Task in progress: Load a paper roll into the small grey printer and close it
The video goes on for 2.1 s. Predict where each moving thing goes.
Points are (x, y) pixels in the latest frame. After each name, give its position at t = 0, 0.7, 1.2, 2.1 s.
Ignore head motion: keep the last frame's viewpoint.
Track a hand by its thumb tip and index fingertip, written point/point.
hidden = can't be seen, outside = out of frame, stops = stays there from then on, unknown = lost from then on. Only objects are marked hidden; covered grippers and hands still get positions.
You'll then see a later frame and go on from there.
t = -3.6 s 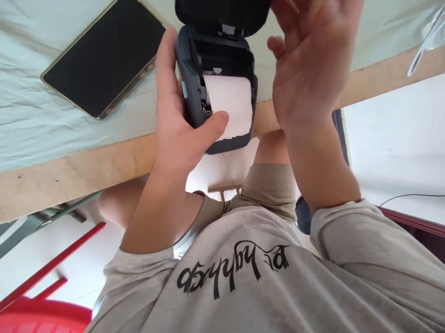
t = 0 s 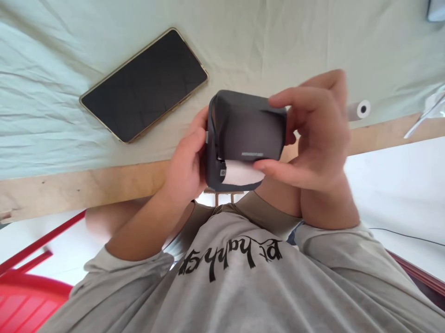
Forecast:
small grey printer: (243, 141) (249, 150) (238, 141) (239, 144)
thick white paper roll: (241, 172) (254, 157) (372, 115) (289, 103)
right hand: (257, 175)/(270, 106) (259, 147)/(251, 138) (411, 85)/(332, 59) unknown

